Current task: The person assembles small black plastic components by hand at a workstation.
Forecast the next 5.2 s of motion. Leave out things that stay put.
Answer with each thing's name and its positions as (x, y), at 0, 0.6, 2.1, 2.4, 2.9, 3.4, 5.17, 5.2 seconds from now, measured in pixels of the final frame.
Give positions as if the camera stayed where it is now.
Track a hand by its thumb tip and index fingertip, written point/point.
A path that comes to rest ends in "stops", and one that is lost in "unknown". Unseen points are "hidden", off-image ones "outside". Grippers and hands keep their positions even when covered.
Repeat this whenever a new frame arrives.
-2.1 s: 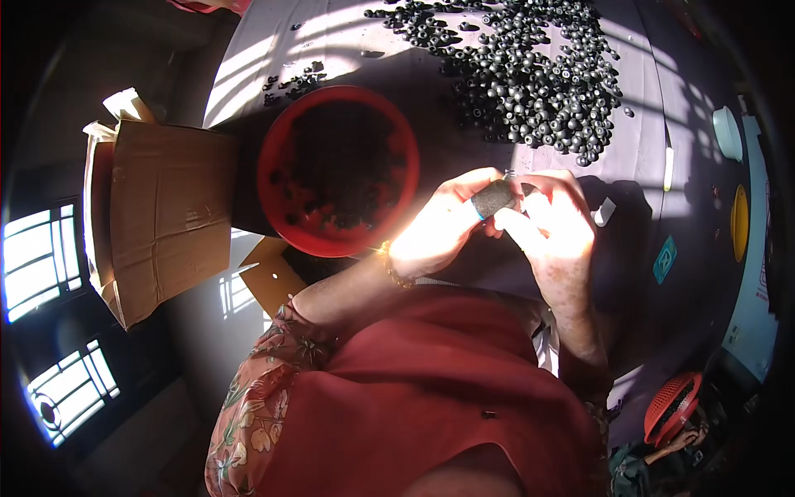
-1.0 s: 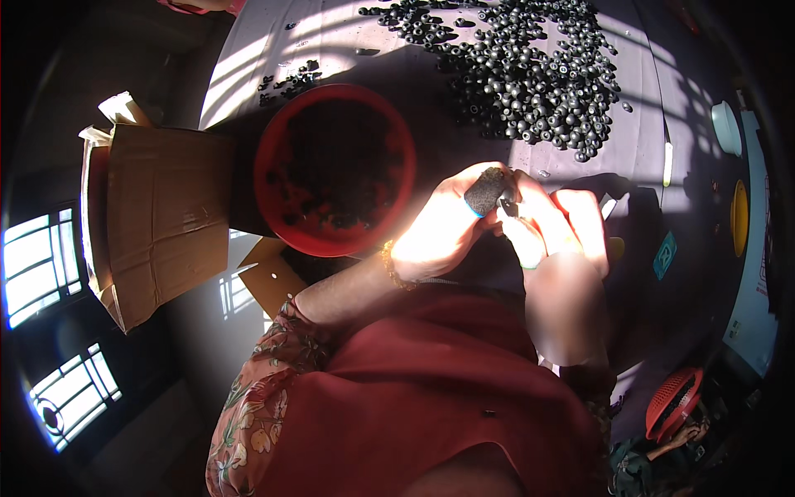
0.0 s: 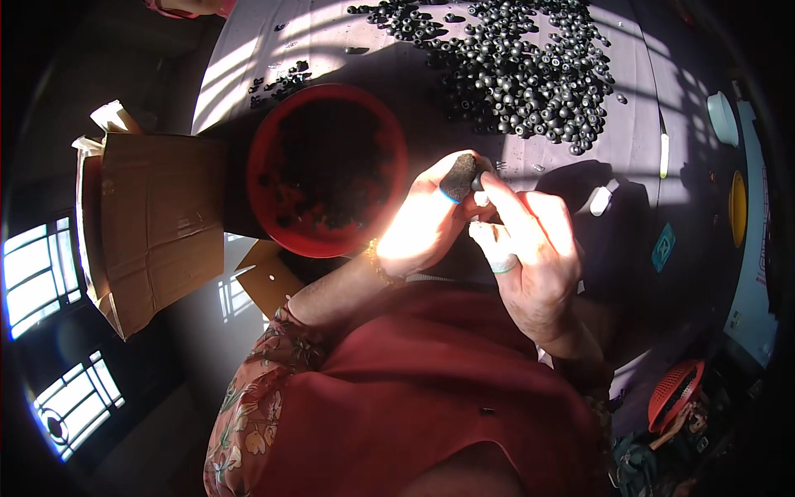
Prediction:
small trimming knife with yellow-green handle: hidden hidden (544, 195) (509, 203) (505, 208) (505, 206) hidden hidden
small black plastic cap: hidden hidden (496, 180) (501, 194) (505, 196) (501, 197) hidden hidden
left hand: (463, 183)/(489, 173) (328, 157)/(334, 132) (476, 172)/(497, 187) (488, 180)/(511, 183) (495, 191)/(514, 194) (488, 201)/(508, 195) (325, 162)/(319, 139) (319, 160)/(314, 139)
right hand: (486, 224)/(497, 187) (539, 143)/(535, 132) (518, 199)/(531, 176) (502, 219)/(524, 204) (499, 223)/(525, 198) (501, 216)/(524, 198) (560, 122)/(564, 114) (559, 118)/(563, 111)

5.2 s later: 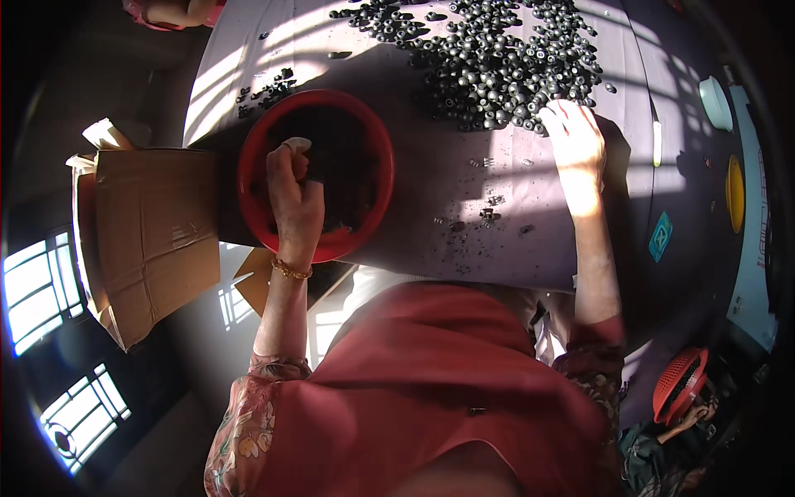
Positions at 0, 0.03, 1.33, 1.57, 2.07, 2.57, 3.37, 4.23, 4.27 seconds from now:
small trimming knife with yellow-green handle: hidden hidden hidden (526, 189) (496, 197) (494, 203) (487, 212) hidden hidden
small black plastic cap: hidden hidden hidden (491, 179) (487, 189) (483, 201) stops
left hand: (312, 167)/(305, 145) (306, 166)/(299, 146) (474, 185)/(503, 192) (473, 174)/(496, 186) (469, 172)/(501, 191) (476, 195)/(498, 205) (473, 191)/(496, 196) (477, 183)/(490, 214) (476, 184)/(490, 216)
right hand: (546, 114)/(550, 106) (546, 110)/(550, 102) (504, 193)/(507, 179) (515, 187)/(515, 167) (492, 214)/(512, 180) (497, 214)/(514, 186) (480, 228)/(498, 198) (541, 190)/(527, 201) (529, 198)/(521, 206)

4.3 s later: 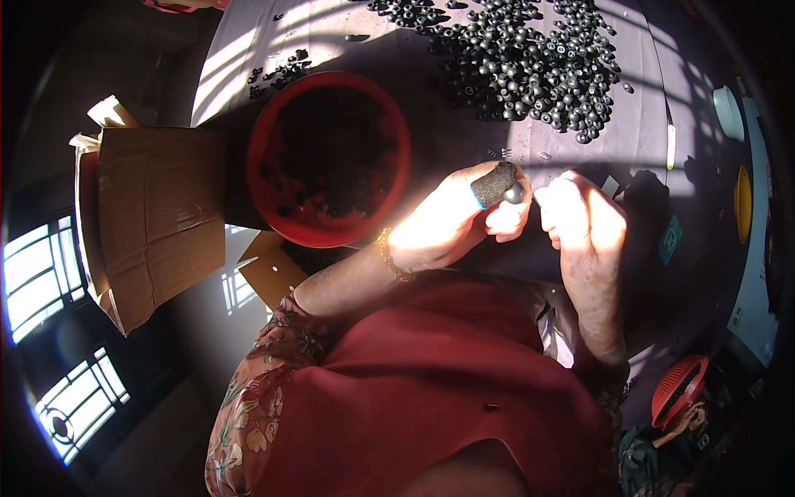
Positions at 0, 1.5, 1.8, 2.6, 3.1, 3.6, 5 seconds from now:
small trimming knife with yellow-green handle: hidden (551, 200) (526, 205) (523, 203) (522, 202) (509, 213) hidden
small black plastic cap: (513, 193) (506, 205) (511, 208) (509, 205) (509, 204) (503, 210) hidden
left hand: (502, 173)/(513, 206) (486, 199)/(527, 207) (485, 206)/(521, 202) (501, 186)/(515, 209) (495, 190)/(517, 208) (485, 195)/(514, 208) (411, 182)/(416, 172)
right hand: (553, 192)/(545, 199) (507, 223)/(552, 208) (502, 227)/(503, 212) (497, 225)/(496, 215) (494, 225)/(496, 219) (490, 231)/(506, 217) (513, 178)/(524, 180)

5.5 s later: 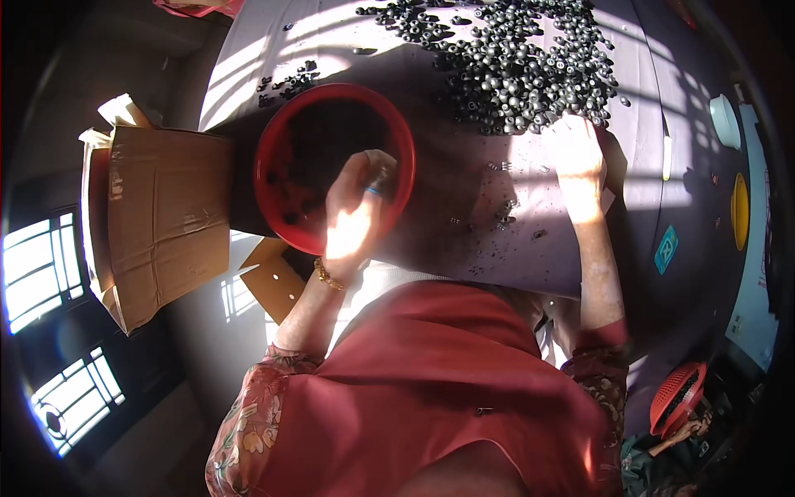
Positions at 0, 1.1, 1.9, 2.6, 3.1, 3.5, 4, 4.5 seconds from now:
small trimming knife with yellow-green handle: hidden hidden (516, 263) (510, 264) (506, 261) (498, 277) (537, 315) (518, 265)
small black plastic cap: hidden (500, 206) (496, 261) (490, 264) (490, 263) (478, 285) (463, 313) (439, 267)
left hand: (380, 171)/(389, 162) (488, 192)/(514, 208) (490, 241)/(509, 257) (481, 242)/(504, 258) (478, 241)/(501, 254) (480, 255)/(496, 272) (461, 293)/(474, 320) (423, 250)/(434, 271)
right hand: (554, 139)/(552, 130) (506, 223)/(503, 206) (472, 275)/(525, 256) (467, 277)/(518, 252) (467, 275)/(512, 249) (463, 286)/(502, 266) (498, 329)/(531, 314) (496, 267)/(515, 258)

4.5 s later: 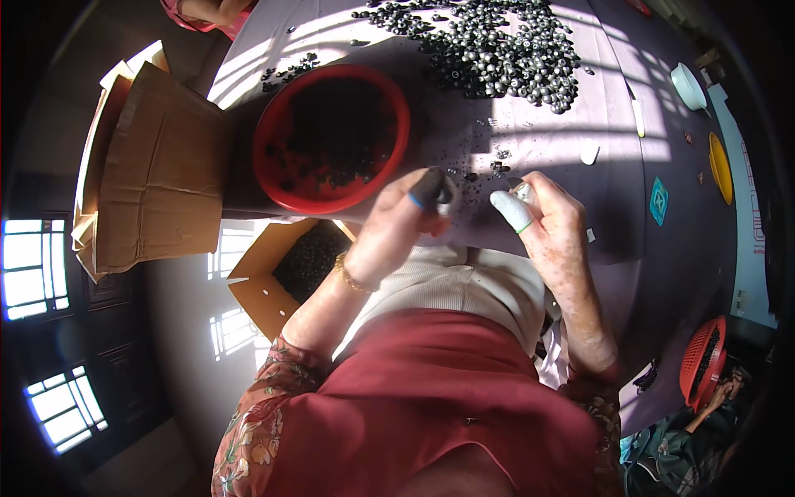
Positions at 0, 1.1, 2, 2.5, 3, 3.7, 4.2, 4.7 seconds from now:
small trimming knife with yellow-green handle: (522, 193) (556, 178) (525, 163) (516, 160) (514, 161) (532, 177) (519, 170) hidden
small black plastic cap: hidden (523, 120) (499, 158) (502, 172) (502, 172) (502, 172) hidden hidden
left hand: (426, 175)/(438, 203) (470, 150)/(479, 151) (484, 156)/(502, 155) (484, 174)/(503, 156) (481, 171)/(499, 152) (490, 158)/(509, 174) (481, 157)/(498, 174) (324, 139)/(324, 115)
right hand: (500, 197)/(517, 187) (527, 127)/(525, 116) (489, 174)/(522, 155) (478, 178)/(521, 156) (484, 179)/(522, 159) (497, 195)/(532, 178) (493, 174)/(514, 166) (566, 119)/(563, 116)

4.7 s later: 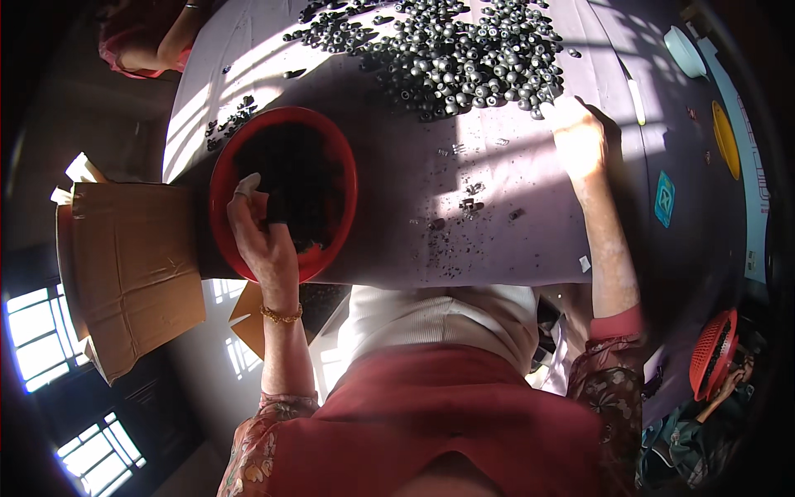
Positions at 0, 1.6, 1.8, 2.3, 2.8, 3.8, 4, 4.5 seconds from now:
small black plastic cap: hidden (463, 202) (465, 200) (454, 204) (466, 222) (464, 225) (464, 226) (468, 231)
left hand: (271, 205)/(263, 181) (449, 190)/(477, 204) (446, 186)/(475, 197) (425, 190)/(462, 210) (443, 204)/(476, 203) (436, 218)/(475, 196) (437, 218)/(477, 196) (449, 210)/(476, 211)
right hand: (551, 114)/(547, 111) (475, 212)/(478, 185) (473, 209)/(480, 189) (489, 197)/(501, 175) (447, 240)/(491, 210) (445, 249)/(483, 204) stops

